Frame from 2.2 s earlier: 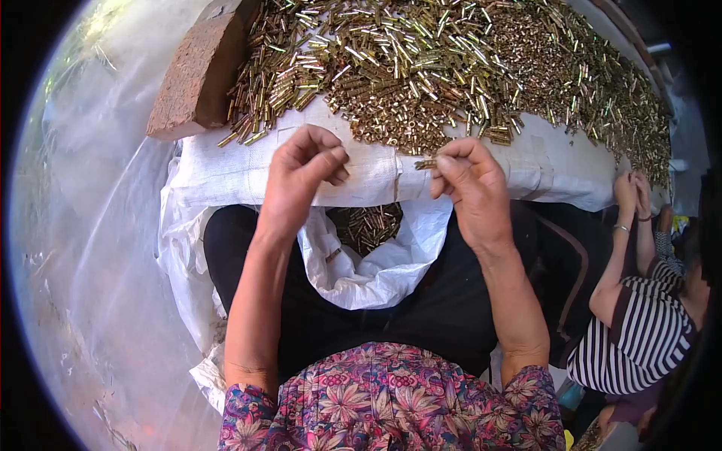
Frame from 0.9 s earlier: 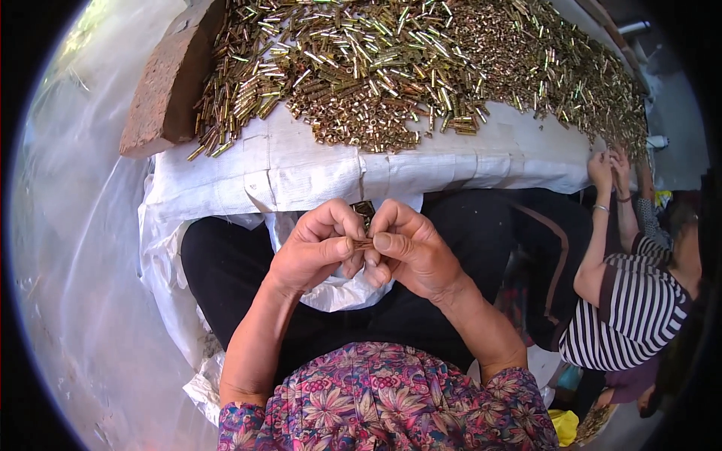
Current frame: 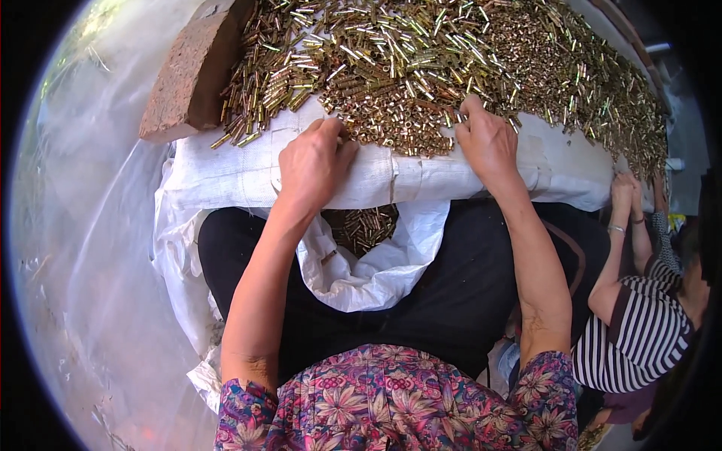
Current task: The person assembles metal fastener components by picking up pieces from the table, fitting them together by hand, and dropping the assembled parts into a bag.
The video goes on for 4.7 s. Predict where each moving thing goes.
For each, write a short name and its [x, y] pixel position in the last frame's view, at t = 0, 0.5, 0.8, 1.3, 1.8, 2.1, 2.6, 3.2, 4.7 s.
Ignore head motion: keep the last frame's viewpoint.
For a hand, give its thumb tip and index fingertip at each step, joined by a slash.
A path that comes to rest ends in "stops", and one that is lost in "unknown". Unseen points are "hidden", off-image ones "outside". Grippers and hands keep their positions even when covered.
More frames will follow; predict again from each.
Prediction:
brass-colored anchor sleeve: hidden [448, 157] [423, 180] [406, 187] [401, 194] [398, 196] [389, 201] [380, 220] hidden
left hand: [352, 145]/[339, 139] [331, 148]/[323, 143] [330, 143]/[321, 139] [324, 141]/[319, 133] [333, 124]/[319, 114] [330, 124]/[316, 120] [356, 199]/[358, 199] [355, 214]/[362, 213] [343, 132]/[338, 127]
right hand: [463, 124]/[470, 112] [459, 149]/[456, 148] [442, 172]/[440, 173] [424, 183]/[422, 181] [419, 189]/[416, 188] [417, 193]/[414, 193] [408, 198]/[405, 197] [400, 218]/[398, 216] [430, 104]/[420, 90]

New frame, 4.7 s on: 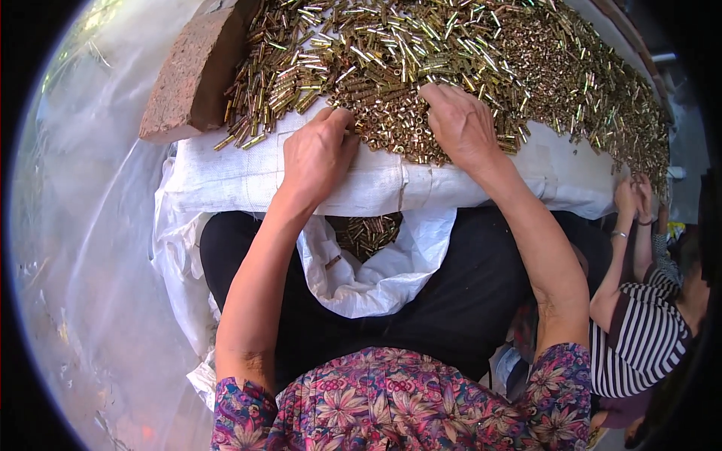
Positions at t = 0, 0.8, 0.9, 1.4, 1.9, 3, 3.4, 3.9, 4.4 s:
brass-colored anchor sleeve: hidden [404, 169] [397, 175] [386, 202] [380, 240] hidden hidden hidden hidden
brass-colored anchor sleeve: hidden hidden hidden hidden hidden [467, 104] [439, 160] [374, 210] [387, 204]
small metal cone nut: hidden [356, 165] [360, 174] [368, 203] hidden hidden hidden hidden hidden
small metal cone nut: hidden hidden hidden hidden hidden hidden [356, 149] [362, 181] [374, 204]
left hand: [350, 136]/[346, 131] [354, 171]/[348, 170] [356, 179]/[353, 173] [364, 202]/[360, 200] [363, 231]/[368, 218] [359, 156]/[346, 148] [350, 156]/[345, 155] [355, 186]/[353, 183] [364, 202]/[367, 199]
right hand: [439, 109]/[430, 96] [428, 163]/[425, 158] [421, 169]/[419, 164] [412, 195]/[407, 193] [400, 235]/[397, 234] [473, 109]/[477, 111] [452, 157]/[448, 156] [373, 224]/[367, 192] [411, 201]/[404, 199]

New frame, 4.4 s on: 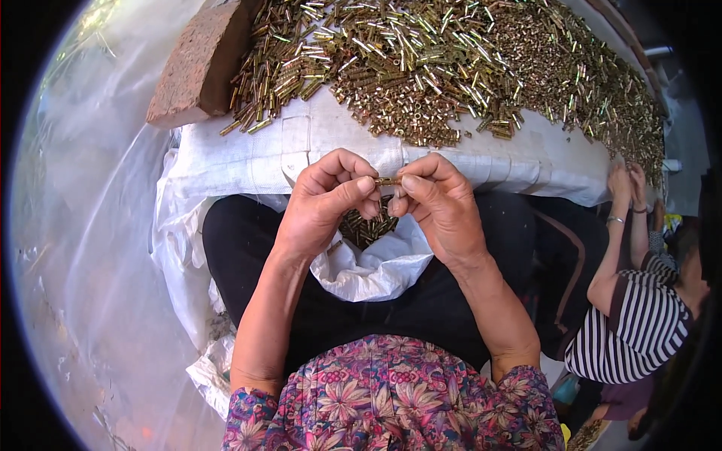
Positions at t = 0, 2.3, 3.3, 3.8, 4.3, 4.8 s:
brass-colored anchor sleeve: hidden [446, 152] [402, 196] [404, 224] hidden hidden
left hand: [367, 177]/[369, 176] [358, 139]/[355, 138] [378, 190]/[377, 191] [392, 226]/[390, 220] [354, 173]/[347, 173] [349, 115]/[339, 111]
right hand: [411, 178]/[404, 176] [466, 144]/[461, 145] [429, 191]/[423, 190] [425, 215]/[422, 216] [497, 135]/[491, 125] [490, 125]/[487, 117]

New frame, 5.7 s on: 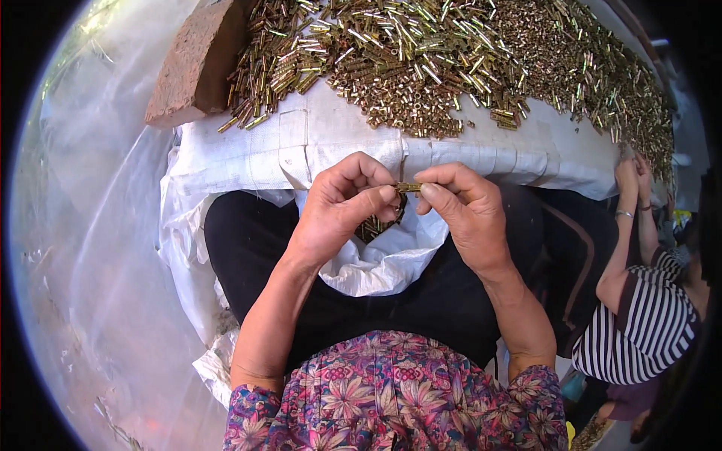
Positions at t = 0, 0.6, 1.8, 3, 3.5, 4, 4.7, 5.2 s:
brass-colored anchor sleeve: [410, 187] [408, 198] [415, 230] hidden hidden hidden hidden hidden
brass-colored anchor sleeve: hidden hidden hidden [466, 127] [441, 159] [404, 191] [412, 203] [405, 256]
small metal cone nut: hidden hidden hidden hidden hidden [386, 189] [397, 202] hidden
left hand: [390, 190]/[389, 187] [382, 195]/[380, 198] [394, 231]/[389, 226] [367, 126]/[357, 121] [358, 126]/[350, 121] [379, 187]/[381, 185] [389, 202]/[388, 200] [396, 264]/[392, 245]
right hand: [426, 189]/[419, 181] [426, 199]/[416, 196] [440, 208]/[434, 207] [473, 136]/[473, 134] [453, 165]/[451, 162] [419, 191]/[416, 191] [428, 203]/[423, 204] [419, 243]/[414, 242]

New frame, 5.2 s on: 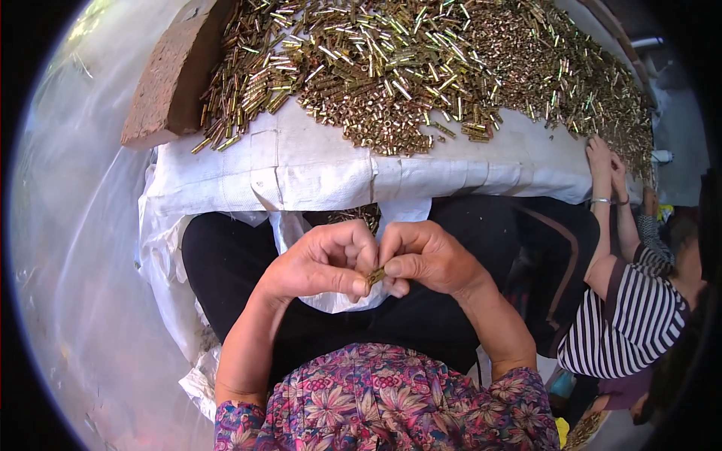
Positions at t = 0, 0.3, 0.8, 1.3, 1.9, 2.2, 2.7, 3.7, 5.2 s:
brass-colored anchor sleeve: hidden hidden [436, 122] [409, 175] [371, 211] [371, 219] [372, 223] hidden hidden
left hand: [367, 284]/[362, 264] [337, 225]/[333, 216] [347, 139]/[339, 132] [343, 166]/[344, 166] [355, 210]/[354, 210] [350, 215]/[351, 215] [358, 221]/[353, 220] [318, 133]/[314, 123] [341, 186]/[345, 182]
right hand: [389, 261]/[385, 261] [434, 172]/[433, 171] [447, 128]/[449, 123] [419, 178]/[414, 173] [382, 211]/[378, 206] [383, 219]/[378, 216] [385, 226]/[382, 222] [390, 90]/[393, 83] [385, 177]/[380, 178]

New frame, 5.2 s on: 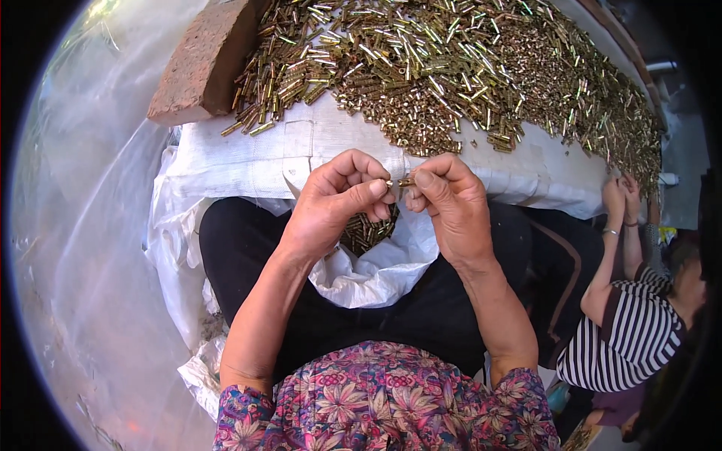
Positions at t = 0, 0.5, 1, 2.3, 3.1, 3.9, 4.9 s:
brass-colored anchor sleeve: [406, 182] [401, 192] [400, 242] hidden hidden hidden hidden
brass-colored anchor sleeve: hidden hidden hidden hidden [422, 178] [399, 203] hidden
left hand: [381, 180]/[384, 177] [389, 197]/[385, 191] [391, 245]/[393, 238] [371, 127]/[359, 120] [344, 137]/[340, 131] [384, 192]/[381, 193] [364, 178]/[355, 178]
right hand: [422, 175]/[416, 176] [418, 185]/[415, 189] [419, 224]/[413, 233] [448, 107]/[457, 101] [429, 184]/[422, 175] [410, 208]/[402, 199] [443, 123]/[445, 120]

